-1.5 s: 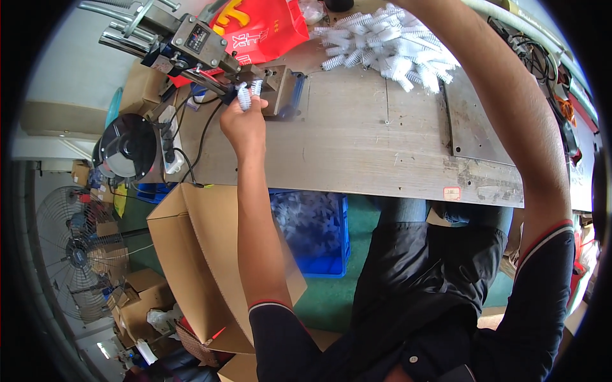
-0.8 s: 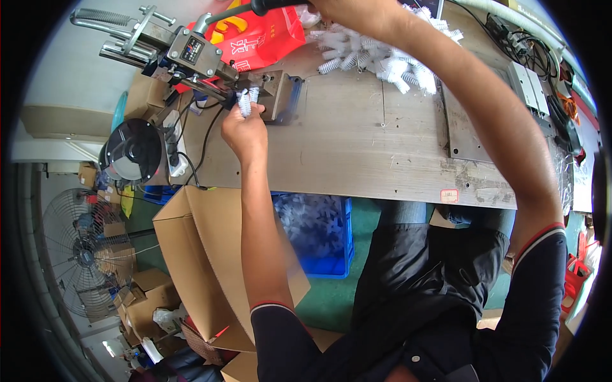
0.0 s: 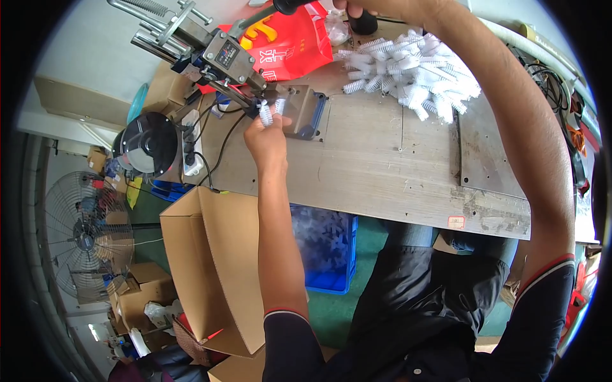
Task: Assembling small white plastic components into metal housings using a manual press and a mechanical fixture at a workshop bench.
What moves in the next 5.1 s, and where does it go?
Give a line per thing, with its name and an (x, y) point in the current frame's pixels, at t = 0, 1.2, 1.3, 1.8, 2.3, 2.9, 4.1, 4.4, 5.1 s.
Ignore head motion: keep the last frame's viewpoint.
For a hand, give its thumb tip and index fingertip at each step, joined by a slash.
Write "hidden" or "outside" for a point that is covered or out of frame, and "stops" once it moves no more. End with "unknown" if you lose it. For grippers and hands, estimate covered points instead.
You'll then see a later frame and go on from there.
press lever with black grip: (282, 6) (297, 27) (298, 30) (299, 36) (296, 44) (299, 49) outside stops
bunch of small white brushes: (271, 111) (270, 112) (270, 113) (267, 112) (267, 111) (267, 110) (394, 204) (429, 215) (187, 297)
left hand: (278, 115)/(277, 107) (275, 121)/(280, 116) (275, 118)/(278, 112) (274, 115)/(274, 109) (275, 114)/(276, 107) (273, 113)/(275, 110) (376, 205)/(399, 183) (406, 225)/(425, 199) (196, 299)/(187, 291)
right hand: outside (331, 27)/(348, 39) (333, 30)/(346, 40) (330, 57)/(348, 49) (328, 61)/(332, 60) (328, 60)/(331, 61) (414, 189)/(412, 190) (433, 194)/(434, 195) (460, 184)/(456, 177)

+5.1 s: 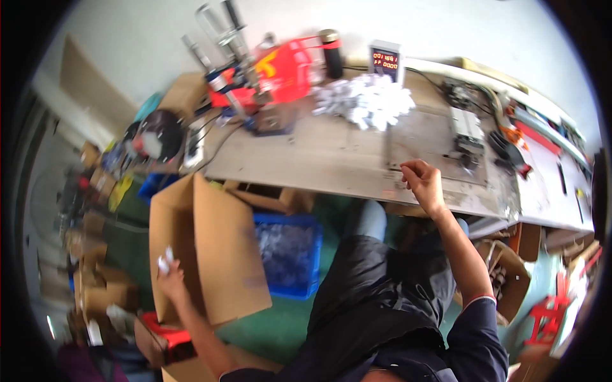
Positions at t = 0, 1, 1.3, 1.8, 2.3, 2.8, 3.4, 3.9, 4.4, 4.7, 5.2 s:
small white wire brush: hidden hidden hidden (451, 169) (464, 177) (463, 185) (474, 177) (476, 172) (476, 171) (475, 166) (472, 166)
left hand: (174, 265)/(168, 257) (393, 85)/(396, 83) (393, 78)/(393, 78) (445, 179)/(442, 182) (461, 196)/(458, 196) (467, 174)/(465, 178) (452, 149)/(451, 148) (450, 151)/(450, 148) (448, 150)/(449, 147) (448, 149)/(449, 147) (458, 162)/(456, 156)
right hand: (404, 169)/(402, 167) (455, 176)/(456, 175) (458, 178)/(457, 177) (450, 177)/(448, 178) (463, 187)/(461, 191) (464, 196)/(465, 201) (474, 190)/(474, 194) (476, 182)/(476, 186) (476, 181)/(477, 185) (476, 173)/(477, 182) (474, 173)/(475, 182)

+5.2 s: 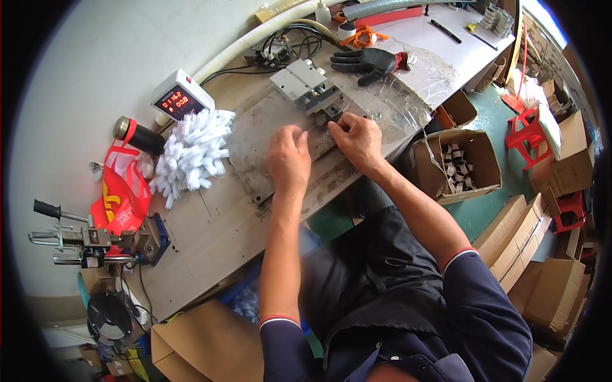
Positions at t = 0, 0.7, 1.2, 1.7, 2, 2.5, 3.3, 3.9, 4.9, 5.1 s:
press lever with black grip: (55, 212) (55, 212) (55, 212) (55, 212) (55, 212) (55, 212) hidden hidden (122, 189) (125, 188)
small white wire brush: (323, 120) (317, 122) (327, 126) (321, 133) (258, 165) (156, 247) (145, 229) stops
left hand: (305, 134)/(297, 131) (296, 143)/(300, 136) (304, 145)/(309, 138) (321, 137)/(317, 126) (261, 170)/(263, 165) (161, 251)/(161, 244) (148, 237)/(151, 235) stops
right hand: (331, 126)/(341, 130) (337, 123)/(335, 119) (334, 129)/(329, 126) (328, 135)/(325, 130) (329, 130)/(325, 124) (334, 128)/(331, 125) (154, 183)/(156, 179) (27, 219)/(32, 199) (131, 191)/(142, 170) (135, 190)/(146, 171)

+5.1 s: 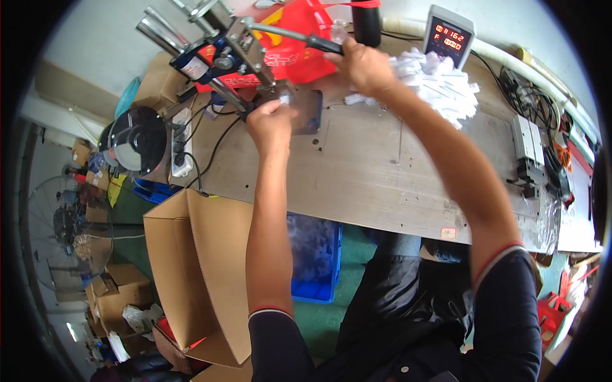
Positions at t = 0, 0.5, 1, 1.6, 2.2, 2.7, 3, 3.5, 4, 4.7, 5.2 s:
press lever with black grip: (315, 42) (315, 25) (314, 40) outside stops
small white wire brush: (284, 100) (283, 103) (284, 102) (285, 110) (367, 139) (392, 109) (368, 116) (455, 212) (476, 193) (489, 186) (466, 129)
small white wire brush: hidden hidden hidden hidden hidden hidden hidden (484, 177) (506, 204) (501, 209) (516, 195)
left hand: (284, 109)/(285, 105) (282, 109)/(283, 106) (282, 110)/(282, 102) (283, 120)/(285, 115) (378, 140)/(371, 138) (399, 115)/(392, 103) (379, 118)/(373, 114) (472, 210)/(469, 200) (491, 194)/(486, 187) (501, 195)/(495, 194) (478, 131)/(476, 129)
right hand: (326, 55)/(351, 52) (331, 35)/(358, 32) (326, 53)/(350, 51) (378, 21)/(381, 2) (484, 186)/(485, 184) (483, 188)/(484, 187) (482, 187)/(483, 186) (477, 193)/(470, 192) (504, 224)/(499, 222) (504, 231)/(501, 228) (517, 208)/(513, 211)

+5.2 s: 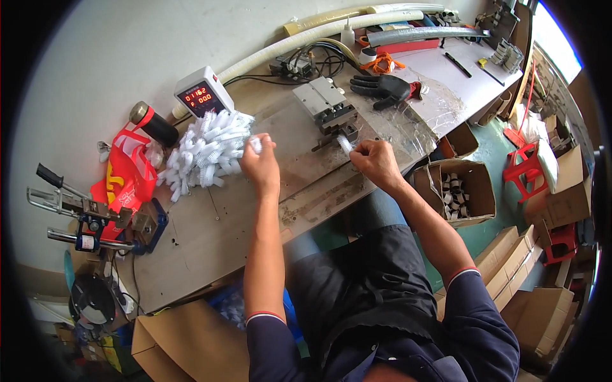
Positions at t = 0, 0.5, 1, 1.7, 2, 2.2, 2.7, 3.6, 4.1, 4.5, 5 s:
small white wire brush: (255, 144) (262, 142) (274, 138) (288, 144) (310, 151) (316, 151) (304, 162) (304, 164) (313, 165) (328, 168) (226, 171)
small white wire brush: (345, 145) (346, 139) (350, 137) (340, 135) (338, 135) (336, 135) (333, 140) (331, 144) (335, 148) (332, 153) (229, 170)
left hand: (265, 136)/(266, 135) (271, 135)/(271, 135) (278, 133)/(277, 132) (291, 143)/(288, 138) (315, 147)/(310, 144) (317, 152)/(315, 145) (302, 154)/(306, 147) (300, 156)/(308, 148) (311, 159)/(318, 151) (322, 160)/(327, 146) (232, 167)/(222, 167)
right hand: (354, 155)/(357, 158) (353, 148)/(356, 151) (356, 146)/(360, 148) (351, 142)/(357, 147) (347, 144)/(353, 148) (345, 143)/(351, 147) (349, 146)/(348, 137) (341, 149)/(339, 139) (344, 148)/(345, 147) (336, 150)/(336, 154) (336, 149)/(334, 151)

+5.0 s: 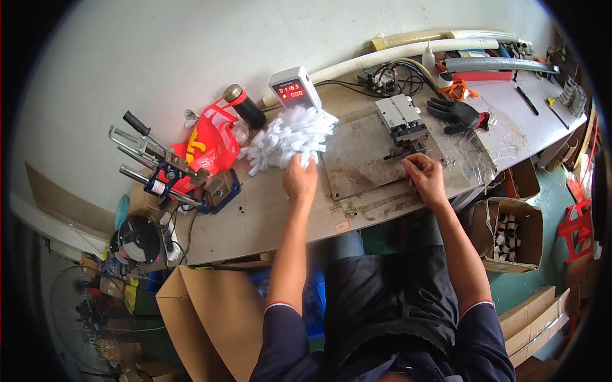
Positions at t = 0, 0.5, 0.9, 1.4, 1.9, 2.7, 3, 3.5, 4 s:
small white wire brush: (305, 160) (291, 171) (278, 191) (275, 201) (328, 213) (344, 151) (352, 154) (360, 154) (353, 153)
small white wire brush: (308, 160) (293, 172) (280, 191) (278, 202) (330, 215) (346, 153) (353, 156) (360, 156) (354, 156)
small white wire brush: hidden hidden (296, 177) (295, 181) (349, 177) (414, 162) (416, 157) (417, 154) (413, 152)
left hand: (311, 158)/(302, 157) (294, 175)/(286, 164) (290, 189)/(288, 185) (286, 201)/(285, 196) (341, 210)/(339, 204) (353, 147)/(351, 144) (360, 150)/(356, 146) (364, 153)/(361, 147) (356, 154)/(353, 144)
right hand: (405, 162)/(403, 164) (405, 161)/(403, 164) (406, 162)/(404, 165) (405, 163)/(403, 165) (366, 189)/(366, 191) (418, 175)/(421, 178) (420, 169)/(423, 172) (422, 165)/(425, 169) (418, 161)/(423, 166)

